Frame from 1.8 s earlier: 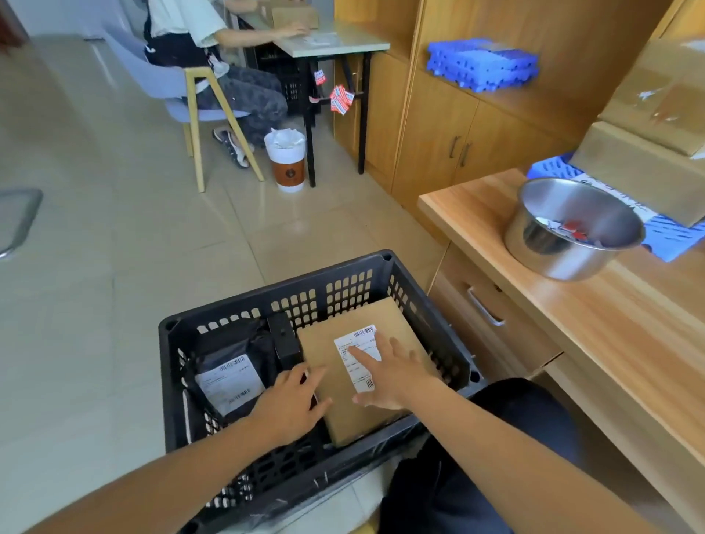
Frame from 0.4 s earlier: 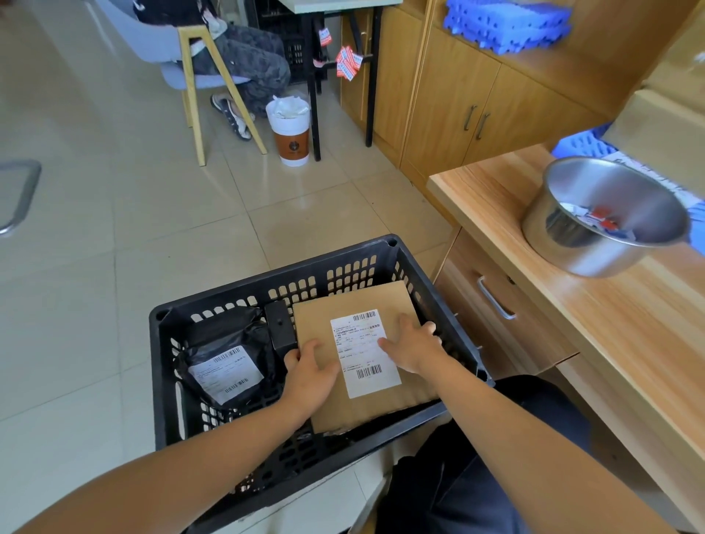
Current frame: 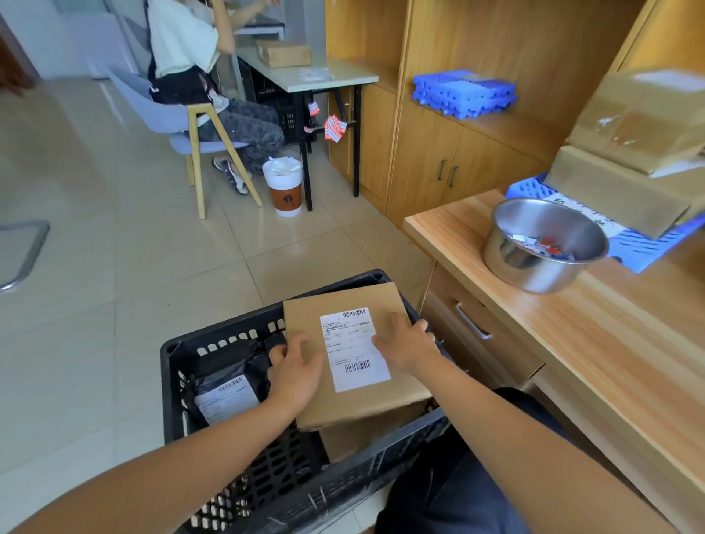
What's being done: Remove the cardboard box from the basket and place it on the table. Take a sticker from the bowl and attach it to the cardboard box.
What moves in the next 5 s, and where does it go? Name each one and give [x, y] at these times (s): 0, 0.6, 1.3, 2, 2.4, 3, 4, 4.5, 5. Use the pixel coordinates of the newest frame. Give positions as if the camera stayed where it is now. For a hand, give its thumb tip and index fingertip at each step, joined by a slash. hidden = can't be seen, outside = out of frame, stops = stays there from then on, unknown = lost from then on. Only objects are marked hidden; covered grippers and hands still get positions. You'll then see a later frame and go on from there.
wide flat cardboard box with shipping label: [352, 352] [403, 245] outside outside outside stops
left hand: [316, 349]/[313, 334] [347, 221]/[346, 202] outside outside outside [543, 208]/[550, 191] [516, 217]/[521, 208] [520, 217]/[524, 206] [579, 216]/[584, 212]
right hand: [377, 333]/[396, 316] [454, 217]/[473, 208] outside outside outside [602, 228]/[602, 230] [544, 252]/[537, 250] [559, 242]/[546, 238] [648, 229]/[631, 230]

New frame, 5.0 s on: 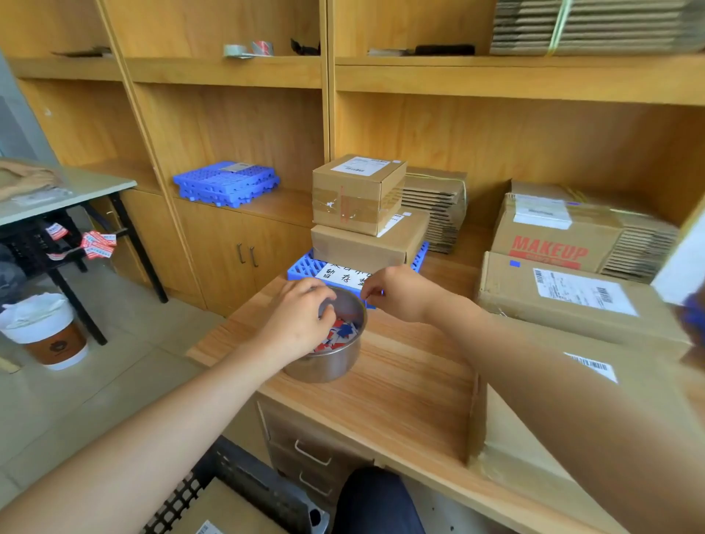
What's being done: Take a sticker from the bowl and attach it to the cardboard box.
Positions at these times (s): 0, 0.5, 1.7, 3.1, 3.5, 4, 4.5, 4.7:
small blue sticker: [367, 296] [525, 329] [588, 355] [559, 347] [558, 345] [566, 343] [570, 338] [572, 340]
left hand: [330, 306]/[334, 297] [499, 322]/[501, 324] [580, 355]/[579, 367] [553, 350]/[558, 356] [562, 355]/[555, 359] [554, 344]/[563, 356] [558, 338]/[561, 344] [556, 336]/[563, 345]
right hand: [378, 298]/[370, 301] [528, 326]/[518, 325] [597, 354]/[594, 361] [566, 344]/[568, 356] [564, 346]/[565, 356] [572, 340]/[572, 351] [577, 337]/[577, 348] [579, 338]/[579, 351]

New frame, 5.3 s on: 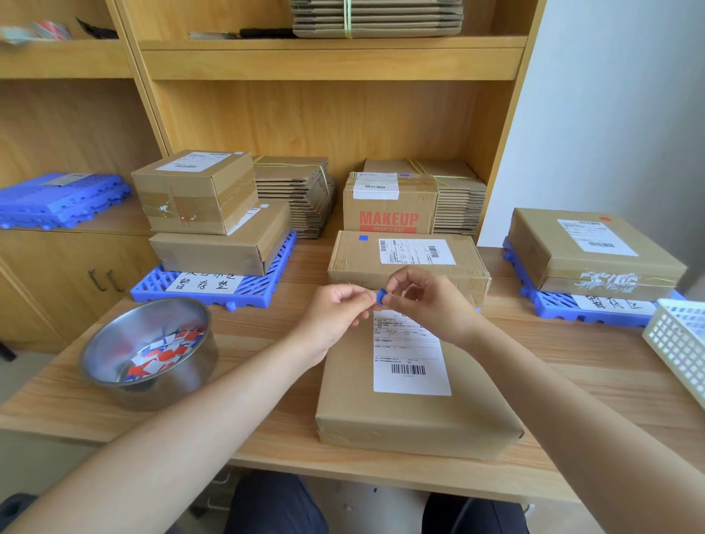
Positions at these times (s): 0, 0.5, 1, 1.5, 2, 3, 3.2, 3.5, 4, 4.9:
small blue sticker: [381, 296] [381, 295] [398, 291] [445, 292] [666, 314] outside [696, 325] [544, 295] [421, 279] [459, 288]
white sticker backing paper: hidden hidden [377, 296] [413, 293] [625, 307] hidden hidden hidden hidden hidden
left hand: [372, 296]/[379, 301] [374, 294]/[381, 298] [369, 294]/[376, 305] [403, 293]/[405, 302] [605, 300]/[601, 312] outside [676, 318]/[669, 335] [545, 281]/[549, 305] [427, 277]/[421, 285] [414, 282]/[417, 290]
right hand: [383, 298]/[389, 298] [380, 298]/[384, 302] [410, 292]/[409, 301] [454, 293]/[454, 302] [678, 322]/[671, 328] outside outside [565, 307]/[563, 311] [435, 287]/[431, 287] [466, 291]/[465, 301]

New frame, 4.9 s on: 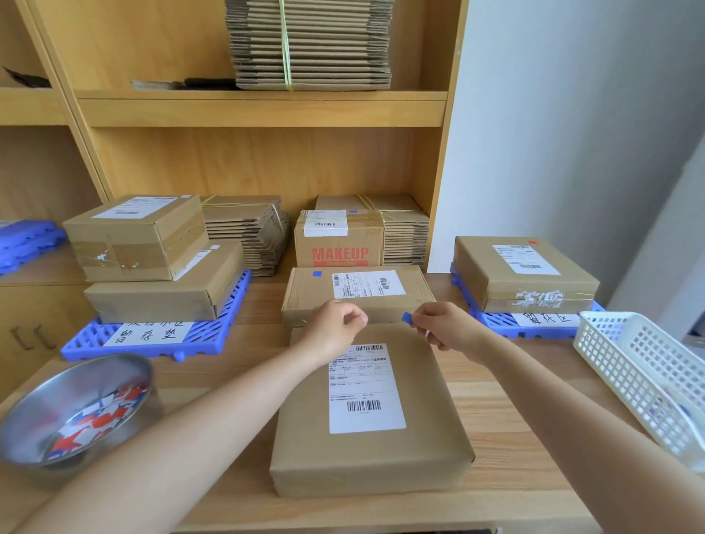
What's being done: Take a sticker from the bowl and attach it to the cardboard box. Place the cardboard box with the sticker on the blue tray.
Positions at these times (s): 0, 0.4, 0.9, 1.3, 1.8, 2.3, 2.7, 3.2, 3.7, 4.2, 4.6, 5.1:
wide flat cardboard box with shipping label: [369, 405] [369, 405] [369, 405] [369, 405] [369, 405] [369, 405] [369, 405] [369, 405] [364, 419] [361, 412] [352, 370] [358, 301]
small blue sticker: [408, 318] [394, 331] [389, 336] [390, 336] [390, 336] [390, 336] [390, 336] [390, 336] [388, 347] [386, 344] [374, 298] [379, 254]
left hand: [365, 316]/[369, 323] [351, 329]/[353, 326] [345, 329]/[346, 326] [339, 329]/[337, 315] [341, 338]/[333, 318] [341, 338]/[335, 320] [341, 339]/[335, 321] [340, 380]/[333, 350] [365, 491]/[327, 399] [342, 496]/[319, 387] [328, 460]/[316, 373] [331, 351]/[324, 297]
right hand: [415, 320]/[414, 330] [400, 330]/[403, 338] [391, 335]/[410, 335] [394, 315]/[427, 315] [390, 327]/[414, 315] [388, 326]/[416, 301] [402, 327]/[410, 306] [393, 386]/[402, 349] [406, 494]/[417, 386] [408, 488]/[412, 384] [402, 442]/[400, 353] [392, 345]/[397, 284]

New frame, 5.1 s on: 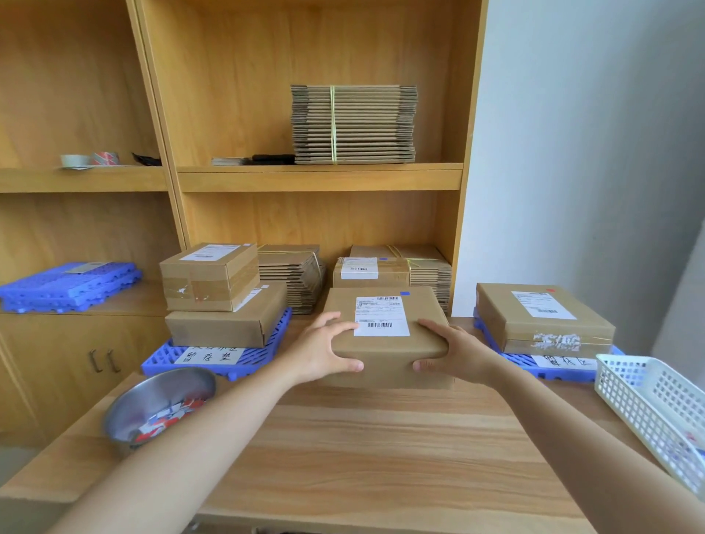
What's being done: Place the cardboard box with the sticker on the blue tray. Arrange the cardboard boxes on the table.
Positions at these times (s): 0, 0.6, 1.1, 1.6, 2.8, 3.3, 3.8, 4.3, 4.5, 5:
wide flat cardboard box with shipping label: [386, 330] [386, 312] [386, 312] [376, 328] [386, 434] stops
small blue sticker: [404, 293] [404, 281] [403, 281] [397, 288] [411, 371] stops
long narrow cardboard box with label: [388, 329] [388, 329] [388, 329] [388, 329] [388, 329] [389, 332] [391, 318] [404, 335] [442, 351] [541, 400]
left hand: [363, 369]/[358, 325] [367, 341]/[360, 307] [361, 309]/[350, 296] [326, 313]/[322, 321] [338, 354]/[321, 346] [342, 324]/[333, 321] [333, 307]/[333, 312] [330, 325]/[333, 330] [366, 327]/[367, 334] [474, 342]/[462, 352]
right hand: [414, 367]/[419, 318] [409, 342]/[416, 305] [411, 309]/[424, 291] [426, 320]/[432, 316] [433, 357]/[454, 342] [430, 326]/[448, 324] [442, 305]/[440, 312] [471, 325]/[467, 334] [517, 342]/[522, 351] [645, 435]/[662, 455]

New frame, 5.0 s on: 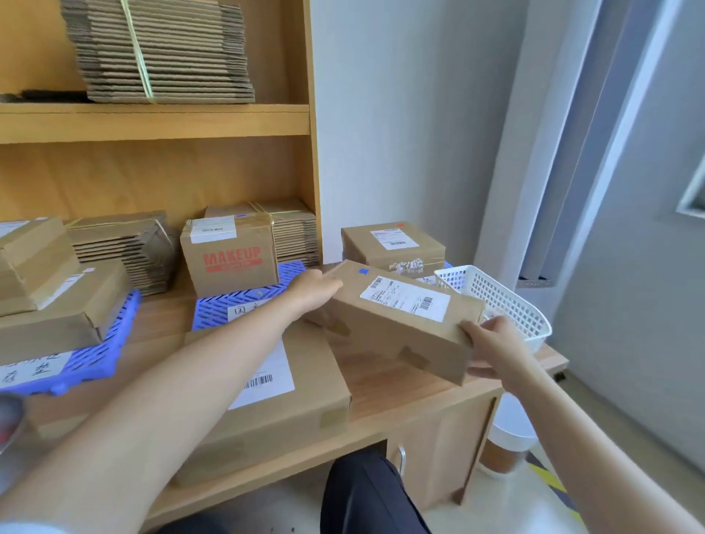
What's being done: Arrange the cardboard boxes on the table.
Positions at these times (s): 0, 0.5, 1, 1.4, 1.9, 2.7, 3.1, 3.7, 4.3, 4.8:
wide flat cardboard box with shipping label: [270, 396] [270, 396] [270, 396] [270, 396] [270, 396] [270, 396] [270, 396] [270, 396] [263, 369] [241, 342]
small blue sticker: [283, 323] [283, 323] [283, 323] [283, 323] [283, 323] [283, 323] hidden hidden [281, 320] [259, 291]
long narrow cardboard box with label: [397, 317] [412, 349] [432, 350] stops
cardboard box with red MAKEUP print: [230, 255] [230, 255] [230, 255] [230, 255] [228, 245] [313, 254] [388, 280] [400, 285] stops
left hand: [335, 280]/[327, 292] [369, 310]/[366, 294] [312, 297]/[309, 281] [209, 282]/[200, 266] [213, 242]/[197, 227] [290, 247]/[269, 217] [365, 271]/[348, 237] [302, 321]/[287, 285] [244, 459]/[230, 385] [213, 409]/[196, 350]
right hand: [461, 321]/[473, 332] [453, 366]/[465, 356] [355, 311]/[367, 293] [259, 274]/[267, 247] [246, 247]/[253, 220] [341, 248]/[342, 214] [420, 277]/[423, 241] [319, 322]/[327, 274] [283, 439]/[268, 372] [258, 396]/[240, 341]

